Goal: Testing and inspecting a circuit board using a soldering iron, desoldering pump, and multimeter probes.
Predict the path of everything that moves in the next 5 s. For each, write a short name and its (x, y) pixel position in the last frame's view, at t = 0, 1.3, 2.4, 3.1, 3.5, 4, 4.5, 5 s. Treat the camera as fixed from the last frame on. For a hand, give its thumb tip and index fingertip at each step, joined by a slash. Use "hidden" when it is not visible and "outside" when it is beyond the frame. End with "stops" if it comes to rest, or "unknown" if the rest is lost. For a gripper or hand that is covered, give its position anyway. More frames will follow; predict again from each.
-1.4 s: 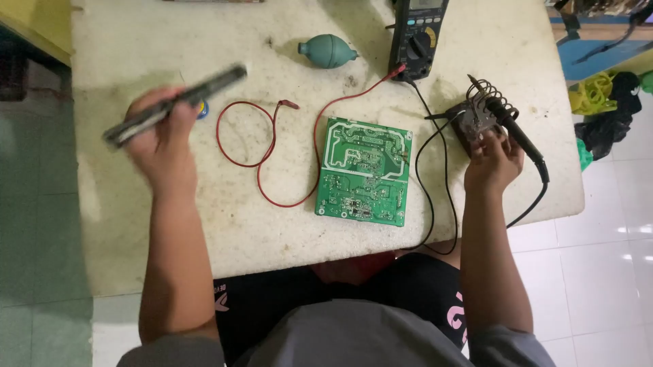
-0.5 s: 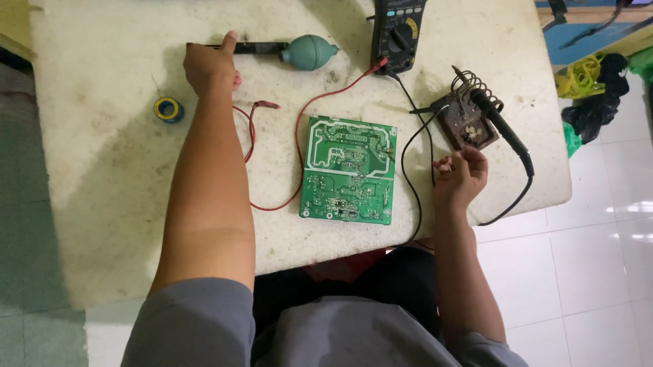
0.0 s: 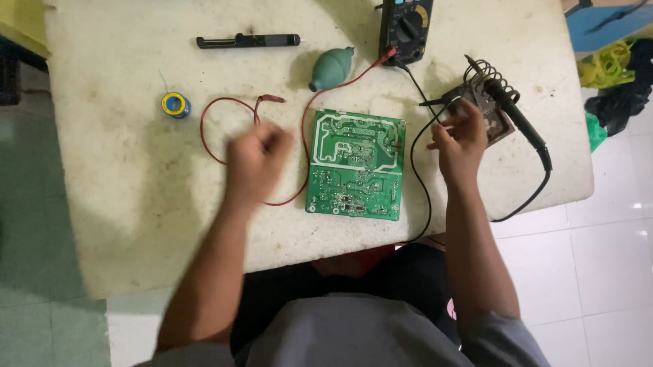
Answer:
red multimeter probe: (272, 98) (282, 114) (293, 118) (288, 118) stops
black multimeter probe: (436, 102) (424, 131) (402, 139) stops
left hand: (288, 134)/(286, 145) (297, 116)/(292, 112) (308, 121)/(304, 119) stops
right hand: (436, 124)/(460, 102) (418, 129)/(431, 129) (392, 139)/(405, 146) stops

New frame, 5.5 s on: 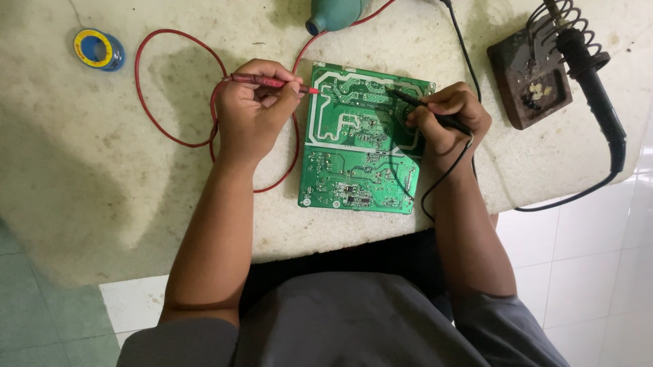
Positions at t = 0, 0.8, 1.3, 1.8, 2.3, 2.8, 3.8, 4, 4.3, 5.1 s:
black multimeter probe: (428, 110) (428, 110) (428, 111) (432, 110) (386, 122) (373, 117) (372, 115) (372, 115) (382, 116) (385, 119)
right hand: (419, 109)/(433, 122) (420, 108)/(435, 122) (419, 112)/(435, 121) (423, 106)/(439, 120) (385, 128)/(397, 136) (372, 125)/(382, 131) (369, 122)/(378, 127) (368, 122)/(378, 127) (377, 120)/(389, 130) (383, 122)/(395, 135)

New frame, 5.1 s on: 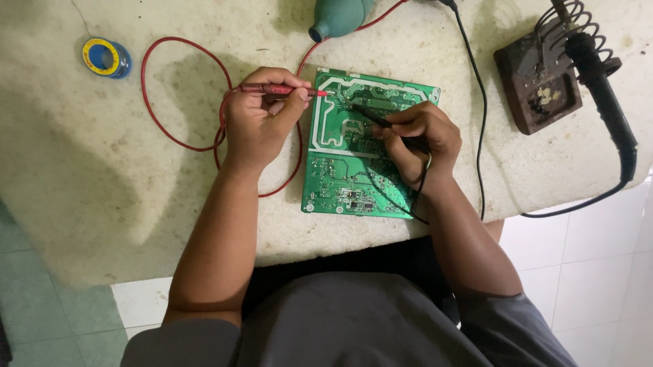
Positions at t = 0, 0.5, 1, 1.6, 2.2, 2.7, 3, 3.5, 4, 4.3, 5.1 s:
red multimeter probe: (282, 90) (283, 90) (282, 90) (289, 94) (297, 96) stops
left hand: (303, 90)/(301, 88) (303, 88)/(301, 89) (302, 90)/(300, 88) (307, 93)/(302, 92) (317, 95)/(313, 92) stops

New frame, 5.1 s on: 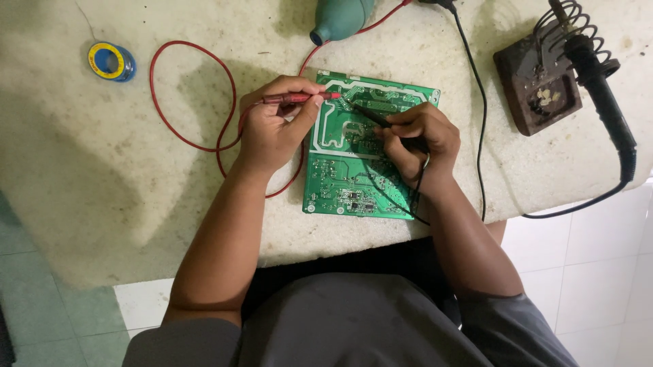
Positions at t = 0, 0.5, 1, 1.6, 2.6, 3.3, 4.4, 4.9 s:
black multimeter probe: (389, 124) (389, 124) (389, 124) (389, 125) (440, 114) (416, 125) stops
right hand: (384, 128)/(395, 134) (386, 128)/(395, 134) (385, 128)/(394, 134) (386, 126)/(395, 134) (423, 108)/(448, 119) (405, 118)/(414, 130) stops

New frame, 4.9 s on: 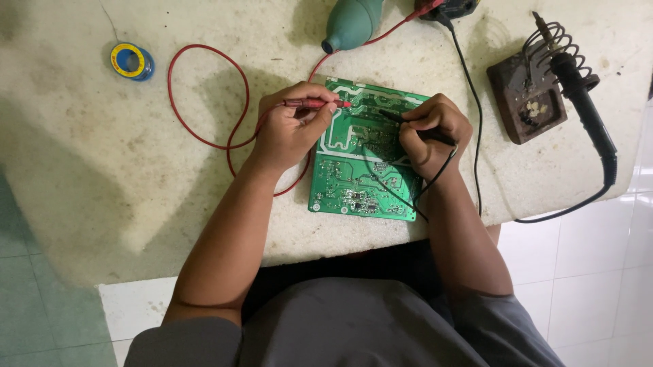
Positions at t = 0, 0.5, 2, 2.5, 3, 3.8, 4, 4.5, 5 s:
black multimeter probe: (416, 127) (416, 127) (411, 131) (412, 130) (403, 136) (395, 131) (396, 130) (395, 130) (404, 132)
right hand: (405, 122)/(415, 132) (405, 122)/(414, 132) (397, 129)/(410, 136) (399, 127)/(410, 135) (384, 132)/(399, 138) (380, 130)/(392, 138) (380, 129)/(392, 137) (380, 129)/(391, 138) (388, 127)/(401, 139)

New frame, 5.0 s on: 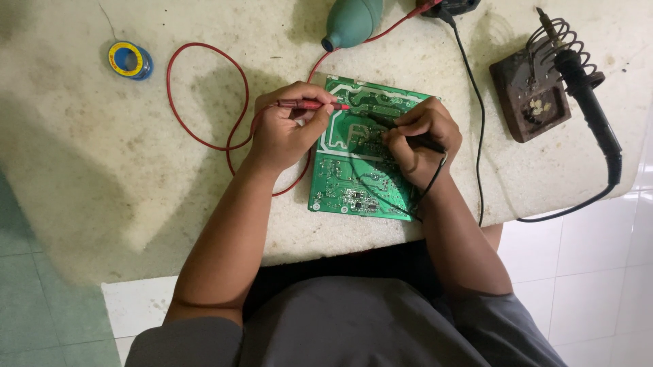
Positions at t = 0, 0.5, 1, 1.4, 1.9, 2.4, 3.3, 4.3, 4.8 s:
red multimeter probe: (312, 105) (315, 108) (315, 107) (315, 107) (316, 107) (317, 107) (304, 102) (331, 169) (351, 178)
black multimeter probe: (406, 131) (402, 132) (402, 132) (402, 133) (402, 132) (402, 133) (470, 154) (450, 173) (442, 172)
left hand: (329, 105)/(329, 105) (331, 108)/(330, 107) (331, 108)/(330, 108) (331, 108)/(330, 108) (331, 110)/(330, 109) (329, 109)/(330, 109) (325, 104)/(321, 99) (351, 165)/(350, 165) (365, 180)/(368, 176)
right hand: (389, 126)/(403, 138) (387, 129)/(399, 139) (387, 128)/(399, 138) (386, 129)/(399, 139) (387, 130)/(398, 138) (387, 129)/(399, 139) (475, 156)/(476, 155) (437, 169)/(450, 171) (434, 169)/(445, 178)

